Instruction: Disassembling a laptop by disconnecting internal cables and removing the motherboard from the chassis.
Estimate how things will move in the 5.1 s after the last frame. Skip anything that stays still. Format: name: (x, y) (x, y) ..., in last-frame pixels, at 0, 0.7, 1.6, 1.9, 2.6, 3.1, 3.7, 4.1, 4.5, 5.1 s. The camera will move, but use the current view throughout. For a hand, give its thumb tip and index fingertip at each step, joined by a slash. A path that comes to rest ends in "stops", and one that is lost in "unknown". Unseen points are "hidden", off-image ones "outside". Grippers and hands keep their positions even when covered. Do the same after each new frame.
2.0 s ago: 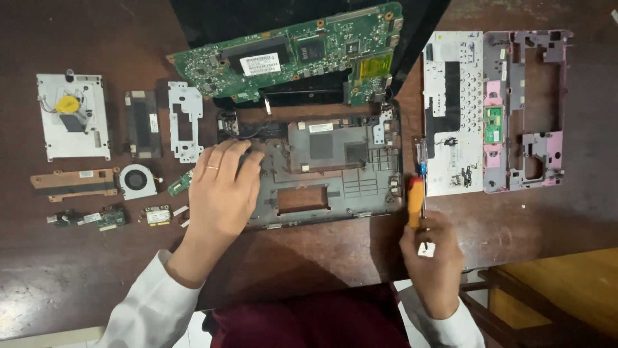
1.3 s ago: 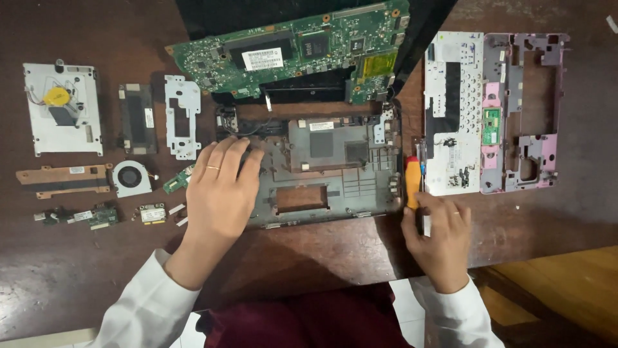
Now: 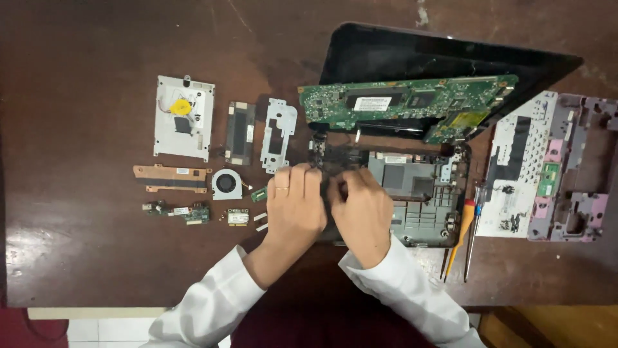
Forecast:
thin black cable: (333, 172) (330, 174) (336, 192) (328, 188) (349, 169) (347, 167) (343, 163) (344, 165) (345, 171) (351, 174)
left hand: (310, 185)/(315, 172) (308, 186)/(314, 170) (308, 188)/(320, 176) (309, 188)/(321, 185) (319, 177)/(329, 167) (324, 180)/(339, 166) (320, 178)/(332, 165) (329, 181)/(339, 168) stops
right hand: (333, 178)/(339, 184) (338, 184)/(342, 185) (346, 197)/(350, 187) (342, 210)/(333, 194) (374, 180)/(362, 182) (359, 180)/(357, 169) (354, 169)/(353, 172) (351, 166)/(352, 172) (358, 195)/(351, 180) (369, 200)/(359, 186)

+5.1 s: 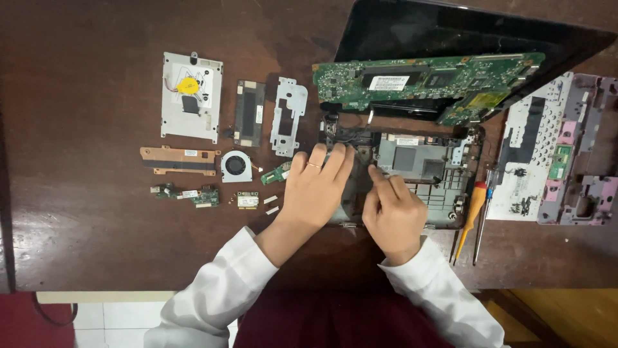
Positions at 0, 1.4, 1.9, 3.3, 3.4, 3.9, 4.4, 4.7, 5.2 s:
thin black cable: (363, 157) (369, 151) (365, 153) (359, 161) (361, 162) (361, 179) (361, 169) (356, 165) (361, 157)
right hand: (381, 184)/(370, 169) (385, 159)/(389, 158) (369, 167)/(375, 164) (362, 184)/(353, 188) (374, 180)/(362, 185) (376, 184)/(371, 189) (407, 135)/(353, 160) (361, 165)/(353, 170) (369, 170)/(363, 167)

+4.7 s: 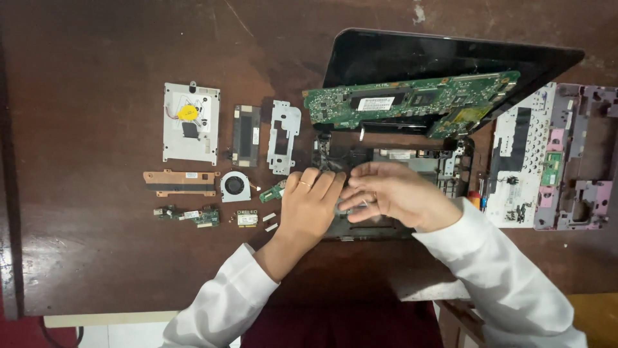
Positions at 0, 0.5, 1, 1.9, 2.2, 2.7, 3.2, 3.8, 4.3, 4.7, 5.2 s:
thin black cable: (348, 178) (353, 170) (352, 165) (353, 167) (354, 176) (352, 183) (361, 176) (355, 175) stops
right hand: (353, 178)/(345, 183) (361, 182)/(356, 180) (360, 170)/(362, 170) (366, 183)/(359, 177) (366, 204)/(360, 190) (353, 208)/(355, 204) (382, 200)/(376, 191) (374, 208)/(362, 186) (358, 211)/(356, 194) (360, 217)/(355, 192) (363, 206)/(357, 191)

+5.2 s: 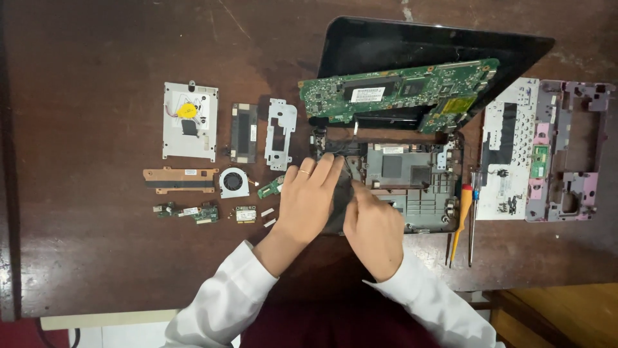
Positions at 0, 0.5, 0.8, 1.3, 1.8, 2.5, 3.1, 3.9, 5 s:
green laptop motherboard: (399, 92) (399, 92) (399, 92) (399, 92) (399, 92) (399, 92) (399, 92) (403, 90) (410, 218)
thin black cable: (350, 172) (358, 176) (357, 178) (345, 182) (339, 182) (345, 181) (354, 168) (359, 165) (359, 165)
left hand: (332, 173)/(340, 158) (335, 173)/(354, 166) (339, 175)/(352, 167) (325, 172)/(345, 155) (329, 181)/(347, 171) (338, 183)/(344, 170) (337, 180)/(339, 172) (332, 187)/(339, 181) (332, 198)/(338, 179)
right hand: (359, 200)/(353, 186) (367, 197)/(358, 186) (369, 196)/(360, 190) (339, 205)/(337, 203) (330, 207)/(331, 202) (331, 208)/(329, 200) (361, 193)/(360, 173) (460, 104)/(481, 66) (464, 246)/(459, 247)

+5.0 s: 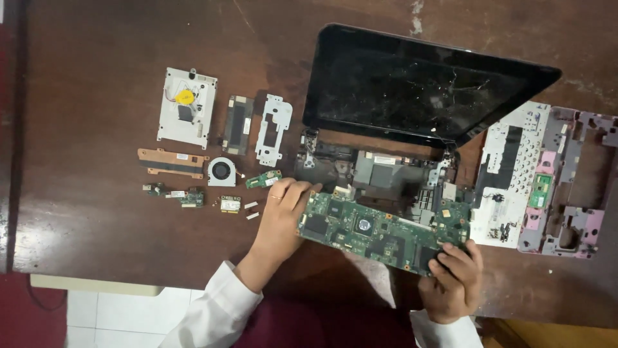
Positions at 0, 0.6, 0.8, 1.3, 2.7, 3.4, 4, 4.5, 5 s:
green laptop motherboard: (386, 232) (388, 229) (387, 230) (381, 227) (394, 220) (394, 220) (394, 220) (394, 220) (381, 227)
left hand: (310, 201)/(319, 183) (287, 208)/(316, 186) (291, 203)/(319, 184) (324, 182)/(318, 184) (322, 179)/(328, 158) (322, 181)/(331, 161) (316, 178)/(331, 162) (314, 177)/(328, 166) (313, 188)/(330, 170)
right hand: (436, 268)/(431, 268) (440, 256)/(432, 259) (436, 253)/(431, 261) (414, 263)/(407, 250) (339, 166)/(343, 167) (343, 167)/(348, 164) (359, 177)/(355, 174) (355, 231)/(376, 199) (381, 258)/(392, 212)

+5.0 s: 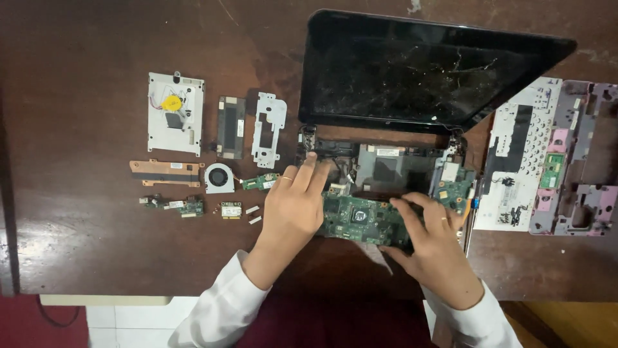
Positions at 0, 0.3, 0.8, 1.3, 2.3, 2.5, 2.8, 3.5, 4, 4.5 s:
green laptop motherboard: (382, 218) (381, 215) (380, 215) (382, 217) (395, 219) (399, 216) (399, 216) (399, 216) (399, 216) (393, 228)
left hand: (309, 184)/(326, 164) (319, 191)/(337, 166) (322, 193)/(346, 163) (319, 186)/(347, 166) (315, 182)/(332, 162) (313, 182)/(329, 161) (315, 182)/(326, 159) (314, 172)/(329, 157) (311, 189)/(324, 166) (290, 215)/(302, 192)
right hand: (384, 249)/(393, 202) (384, 248)/(393, 199) (386, 240)/(384, 195) (376, 242)/(382, 192) (372, 239)/(385, 188) (351, 205)/(353, 179) (331, 193)/(334, 170) (330, 182)/(330, 170) (389, 199)/(384, 175) (402, 236)/(420, 195)

